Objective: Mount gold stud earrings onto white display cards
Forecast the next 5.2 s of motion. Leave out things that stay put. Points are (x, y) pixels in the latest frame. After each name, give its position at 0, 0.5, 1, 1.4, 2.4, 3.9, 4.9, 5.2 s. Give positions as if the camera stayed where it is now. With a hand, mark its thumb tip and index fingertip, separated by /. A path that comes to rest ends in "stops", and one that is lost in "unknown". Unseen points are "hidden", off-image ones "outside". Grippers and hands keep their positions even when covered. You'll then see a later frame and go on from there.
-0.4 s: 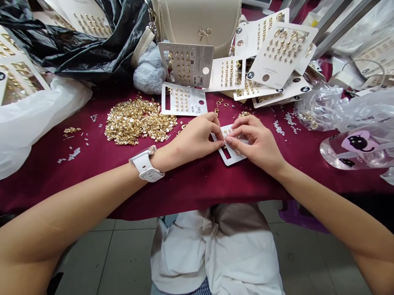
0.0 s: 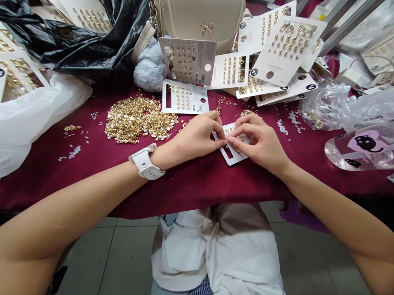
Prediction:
right hand: (228, 138)/(230, 142) (228, 140)/(230, 142) (226, 141)/(229, 143) (226, 141)/(229, 143) (226, 142)/(231, 144) (230, 135)/(228, 140) (258, 119)/(254, 121) (263, 126)/(257, 126)

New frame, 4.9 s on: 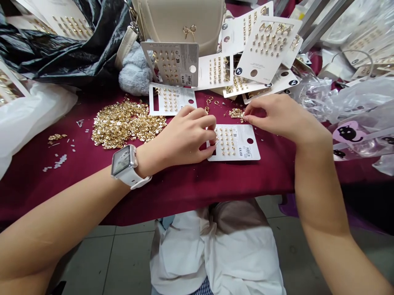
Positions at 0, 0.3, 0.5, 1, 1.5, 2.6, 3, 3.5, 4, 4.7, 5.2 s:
white earring display card: (233, 143) (232, 144) (232, 144) (234, 141) (232, 139) (233, 136) stops
right hand: (245, 117)/(242, 120) (251, 123)/(245, 124) (250, 123)/(244, 124) (241, 115)/(235, 114) (226, 136)/(221, 137) (227, 136)/(219, 135) (224, 138)/(218, 136) (225, 137)/(220, 134) (226, 138)/(218, 135) (228, 139)/(218, 138) (229, 139)/(217, 137)

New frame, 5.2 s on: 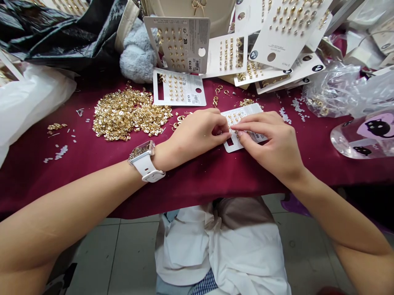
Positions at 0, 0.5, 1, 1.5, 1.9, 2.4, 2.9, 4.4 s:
right hand: (240, 131)/(227, 130) (240, 132)/(228, 130) (239, 131)/(228, 131) (239, 131)/(229, 131) (232, 127)/(229, 125) stops

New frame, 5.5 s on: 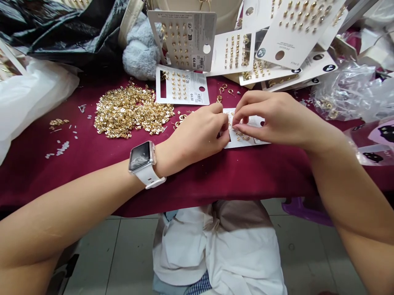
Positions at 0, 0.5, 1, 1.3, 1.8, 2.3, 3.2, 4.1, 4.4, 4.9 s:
white earring display card: (247, 128) (248, 130) (248, 132) (248, 133) (248, 135) (247, 136) (248, 138) (250, 140) (250, 141) (250, 134)
left hand: (227, 129)/(222, 132) (223, 125)/(221, 128) (214, 127)/(220, 128) (213, 128)/(220, 130) (221, 123)/(226, 128) (218, 122)/(223, 126) (220, 122)/(224, 127) (219, 120)/(222, 126) (220, 120)/(224, 126) (222, 123)/(223, 128)

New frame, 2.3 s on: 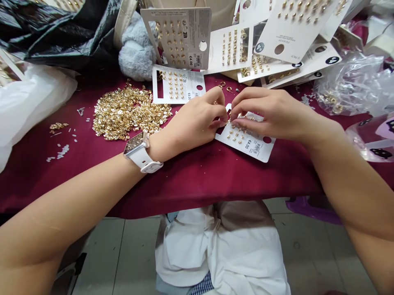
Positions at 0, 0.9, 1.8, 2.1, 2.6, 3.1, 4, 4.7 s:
white earring display card: (246, 134) (248, 137) (250, 139) (250, 139) (249, 132) (249, 126) (245, 128) (244, 128)
left hand: (216, 121)/(222, 125) (218, 120)/(222, 125) (217, 119)/(221, 125) (218, 119)/(223, 124) (220, 122)/(222, 126) (228, 120)/(224, 120) (220, 116)/(221, 121) (221, 114)/(223, 119)
right hand: (234, 120)/(226, 124) (234, 120)/(229, 124) (233, 119)/(229, 126) (234, 121)/(231, 127) (233, 119)/(230, 124) (237, 114)/(232, 118) (231, 116)/(230, 121) (229, 113)/(228, 122)

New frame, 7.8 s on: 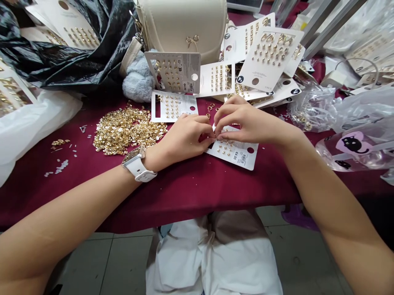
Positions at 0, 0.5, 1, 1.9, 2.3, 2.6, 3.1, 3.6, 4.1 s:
white earring display card: (234, 147) (230, 140) (228, 128) (167, 67) (166, 62) (155, 63) (188, 93) (194, 92) (193, 99)
left hand: (212, 137)/(209, 142) (218, 139)/(220, 121) (222, 148)/(217, 102) (177, 115)/(207, 65) (196, 118)/(205, 48) (189, 97)/(177, 29) (210, 134)/(207, 76) (223, 134)/(214, 80) (222, 135)/(222, 91)
right hand: (217, 136)/(215, 139) (231, 108)/(225, 113) (256, 77)/(243, 90) (190, 141)/(183, 134) (191, 137)/(190, 133) (204, 118)/(201, 123) (217, 117)/(219, 118) (220, 119)/(216, 125) (217, 126)/(211, 119)

